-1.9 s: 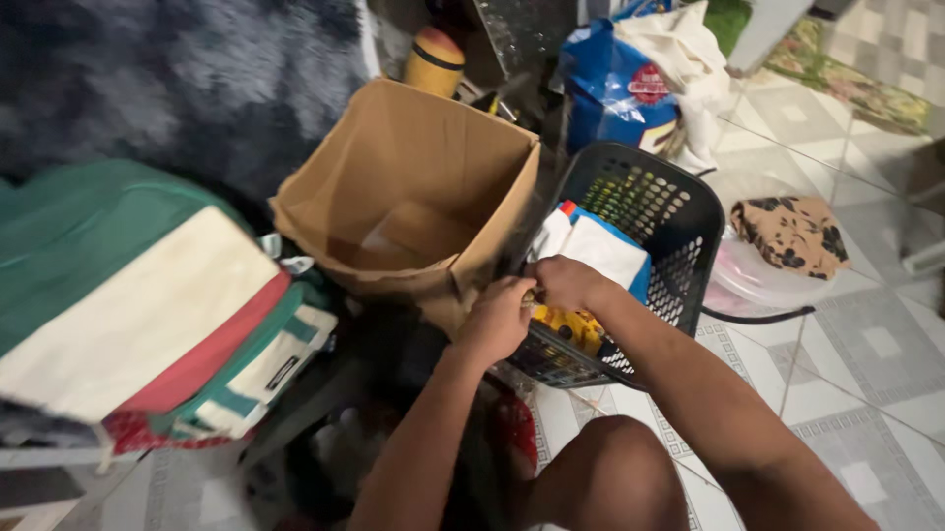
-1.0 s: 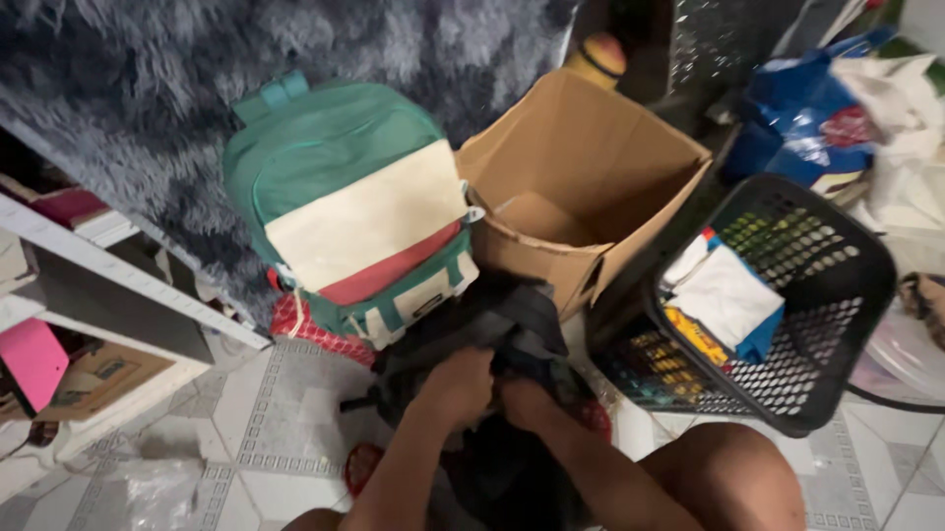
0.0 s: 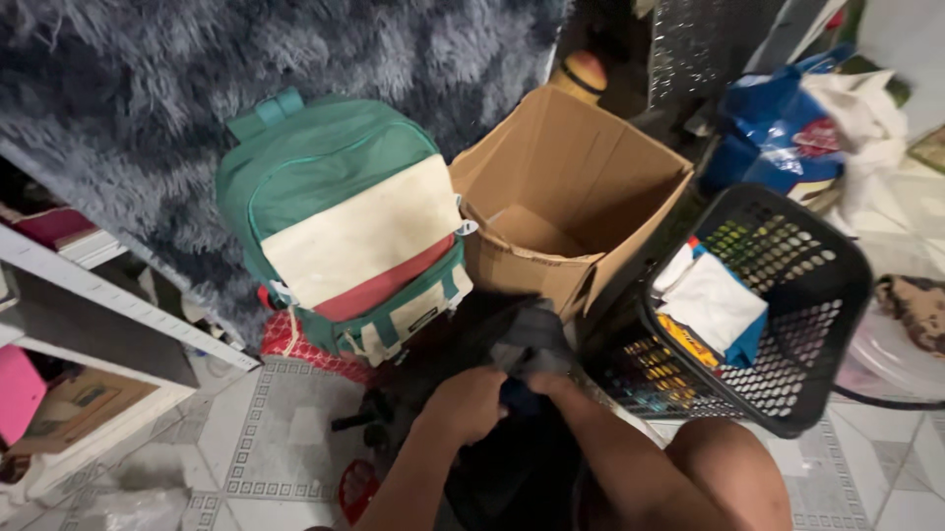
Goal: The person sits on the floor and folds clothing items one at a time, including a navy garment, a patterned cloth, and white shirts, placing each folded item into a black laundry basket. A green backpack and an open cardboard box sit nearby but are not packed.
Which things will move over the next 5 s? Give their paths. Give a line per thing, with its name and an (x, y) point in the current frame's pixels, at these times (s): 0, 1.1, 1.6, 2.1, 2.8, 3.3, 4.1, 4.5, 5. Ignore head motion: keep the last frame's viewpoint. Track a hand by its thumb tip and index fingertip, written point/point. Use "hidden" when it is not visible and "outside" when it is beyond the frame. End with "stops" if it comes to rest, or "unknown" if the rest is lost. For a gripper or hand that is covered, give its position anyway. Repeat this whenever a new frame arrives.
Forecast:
plain navy garment: (520, 395) (552, 432) (544, 327) (548, 317) (579, 296) (564, 307) (555, 305) (522, 342) (518, 315)
black backpack: (495, 413) (485, 414) (504, 443) stops
left hand: (502, 410)/(502, 385) (498, 361)/(504, 343) (512, 294)/(540, 310) (560, 346)/(537, 273) (529, 310)/(491, 251) (527, 309)/(469, 256) (461, 288)/(488, 278) (487, 287)/(508, 282) (482, 276)/(483, 251)
right hand: (517, 366)/(517, 363) (547, 400)/(546, 377) (583, 319)/(562, 268) (551, 314)/(582, 224) (671, 241)/(620, 224) (643, 253)/(601, 233) (662, 238)/(635, 229) (564, 363)/(550, 264) (544, 336)/(555, 253)

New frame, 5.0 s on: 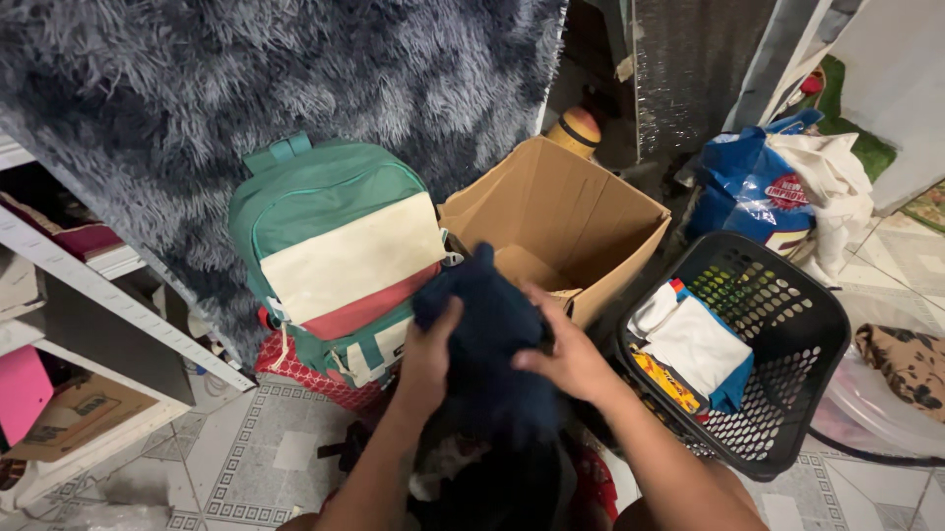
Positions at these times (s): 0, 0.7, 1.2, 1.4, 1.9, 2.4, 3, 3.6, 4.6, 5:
plain navy garment: (490, 342) (515, 331) (548, 330) (544, 382) (541, 384) (529, 381) (548, 353) (532, 349) (531, 342) (686, 298)
left hand: (458, 303)/(462, 284) (517, 366)/(502, 311) (499, 361)/(487, 323) (510, 367)/(511, 322) (509, 389)/(503, 313) (513, 385)/(510, 350) (489, 327)/(510, 314) (519, 341)/(510, 309) (520, 350)/(515, 325) (600, 362)/(602, 325)
right hand: (514, 363)/(525, 287) (536, 339)/(532, 298) (584, 334)/(577, 322) (579, 323)/(576, 332) (553, 330)/(550, 340) (546, 386)/(529, 308) (574, 342)/(560, 314) (555, 352)/(542, 321) (566, 342)/(553, 314) (716, 303)/(706, 264)

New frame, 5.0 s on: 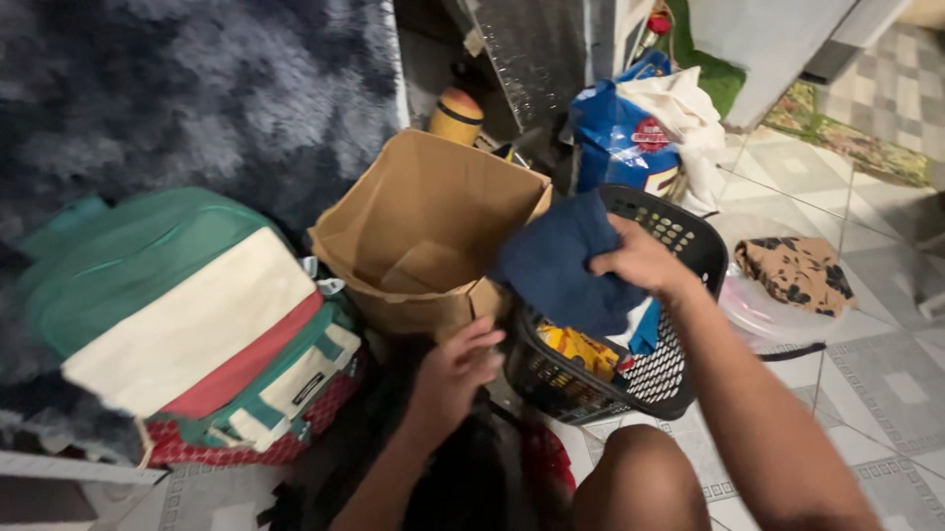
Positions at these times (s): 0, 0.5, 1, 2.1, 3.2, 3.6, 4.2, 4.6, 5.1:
plain navy garment: (569, 268) (593, 315) (572, 298) (580, 313) stops
navy shorts with white stripes: hidden hidden hidden hidden hidden hidden (441, 495) (389, 437) (381, 408)
black backpack: (421, 457) (421, 457) (421, 457) (413, 498) (409, 507) (422, 504) (402, 530) (414, 516) (414, 516)
left hand: (491, 363)/(489, 322) (563, 333)/(576, 316) (559, 333)/(559, 333) (417, 483)/(422, 471) (379, 437)/(381, 401) (388, 449)/(394, 434) (395, 418)/(391, 398) (370, 434)/(352, 385) (357, 414)/(329, 357)
right hand: (592, 269)/(577, 232) (603, 305)/(590, 277) (580, 354)/(559, 325) (444, 475)/(433, 480) (402, 447)/(397, 425) (416, 452)/(416, 443) (449, 465)/(430, 439) (411, 413)/(397, 396) (390, 380)/(383, 374)

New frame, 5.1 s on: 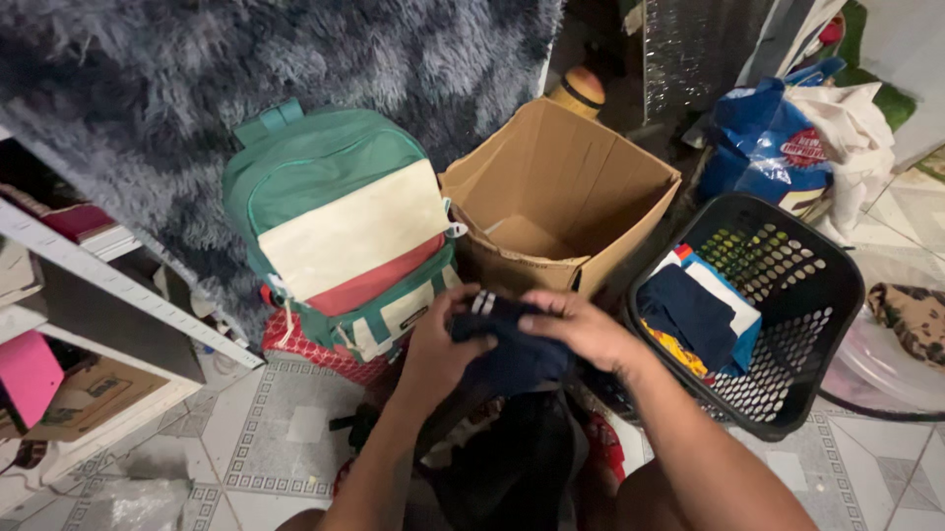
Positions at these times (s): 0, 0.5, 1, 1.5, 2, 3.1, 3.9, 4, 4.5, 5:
navy shorts with white stripes: (512, 347) (514, 353) (520, 373) (532, 341) (538, 365) (530, 352) (532, 345) (526, 347) (545, 341) (707, 295)
left hand: (493, 346)/(478, 289) (497, 327)/(486, 301) (499, 370)/(492, 319) (514, 378)/(504, 336) (516, 331)/(513, 297) (511, 357)/(493, 338) (488, 322)/(466, 296) (478, 320)/(470, 299) (517, 326)/(498, 308) (669, 291)/(657, 270)
right hand: (525, 324)/(516, 318) (511, 332)/(509, 323) (530, 357)/(528, 337) (569, 315)/(568, 287) (594, 298)/(574, 262) (565, 344)/(562, 325) (543, 351)/(530, 333) (541, 357)/(525, 335) (593, 332)/(569, 315) (766, 304)/(769, 283)

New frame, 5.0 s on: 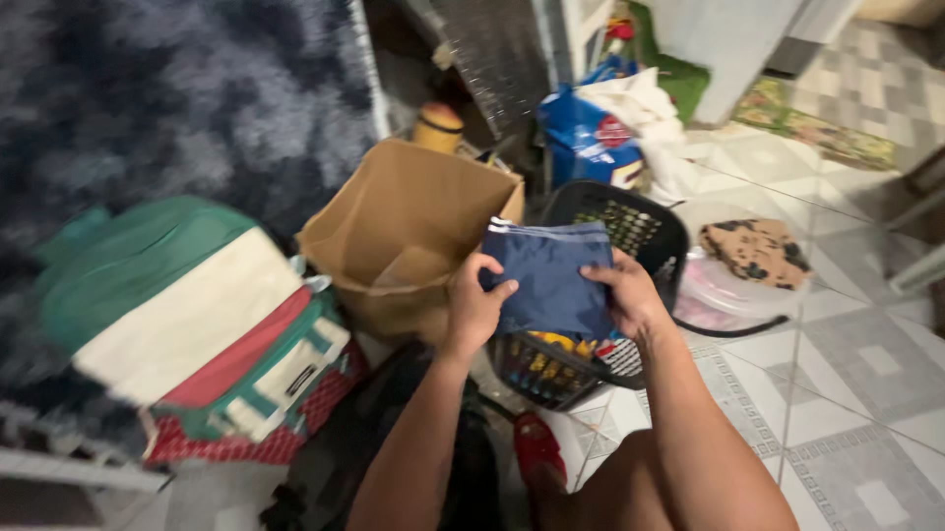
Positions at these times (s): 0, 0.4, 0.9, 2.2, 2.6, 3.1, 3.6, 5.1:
navy shorts with white stripes: (549, 277) (564, 314) (548, 323) stops
orange diamond-patterned cloth: hidden hidden hidden hidden (409, 470) (394, 462) (373, 434) (354, 404)
black backpack: (413, 450) (413, 450) (413, 450) (377, 500) (356, 517) outside stops
left hand: (510, 285)/(494, 270) (534, 293)/(536, 281) (523, 322)/(518, 299) (383, 450)/(376, 444) (375, 445)/(368, 429) (392, 449)/(385, 394) (372, 416)/(358, 381) (322, 399)/(317, 344)
right hand: (583, 271)/(581, 253) (590, 329)/(589, 322) (552, 328)/(548, 307) (430, 480)/(431, 474) (428, 471)/(427, 468) (423, 414)/(409, 395) (418, 399)/(378, 362) (394, 389)/(369, 331)

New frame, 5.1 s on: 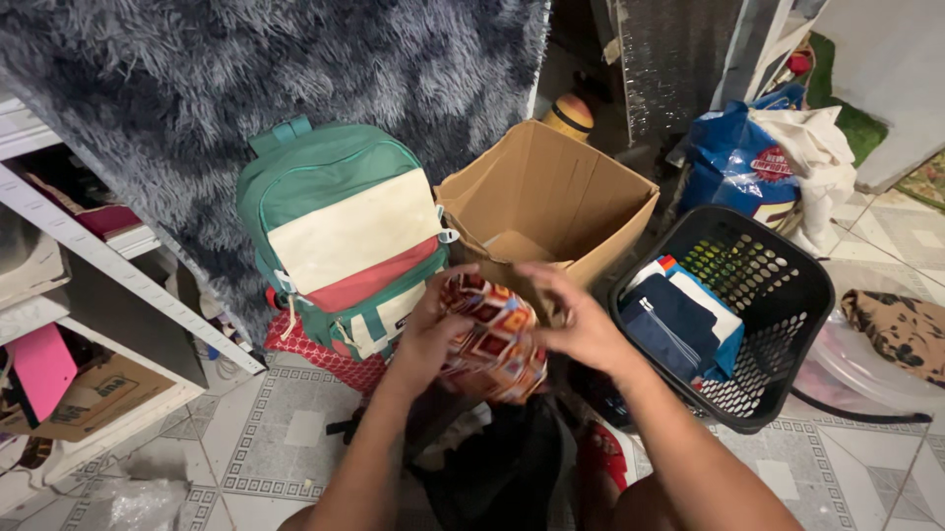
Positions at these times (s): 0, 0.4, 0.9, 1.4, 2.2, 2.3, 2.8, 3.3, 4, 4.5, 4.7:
orange diamond-patterned cloth: (490, 339) (487, 339) (487, 347) (493, 354) (520, 395) (528, 397) (558, 368) (734, 289) (715, 294) (723, 287) (706, 297)
left hand: (465, 325)/(471, 276) (439, 319)/(452, 259) (458, 326)/(468, 273) (469, 297)/(480, 289) (504, 326)/(495, 305) (509, 341)/(501, 306) (505, 332)/(485, 295) (685, 274)/(692, 260) (685, 283)/(668, 251) (668, 287)/(672, 274) (608, 325)/(610, 305)
right hand: (526, 340)/(520, 279) (528, 374)/(506, 338) (524, 359)/(511, 328) (498, 388)/(500, 295) (511, 347)/(505, 350) (515, 345)/(507, 347) (573, 308)/(556, 306) (781, 248)/(754, 240) (746, 316)/(744, 312) (678, 305)/(665, 297) (601, 338)/(592, 333)

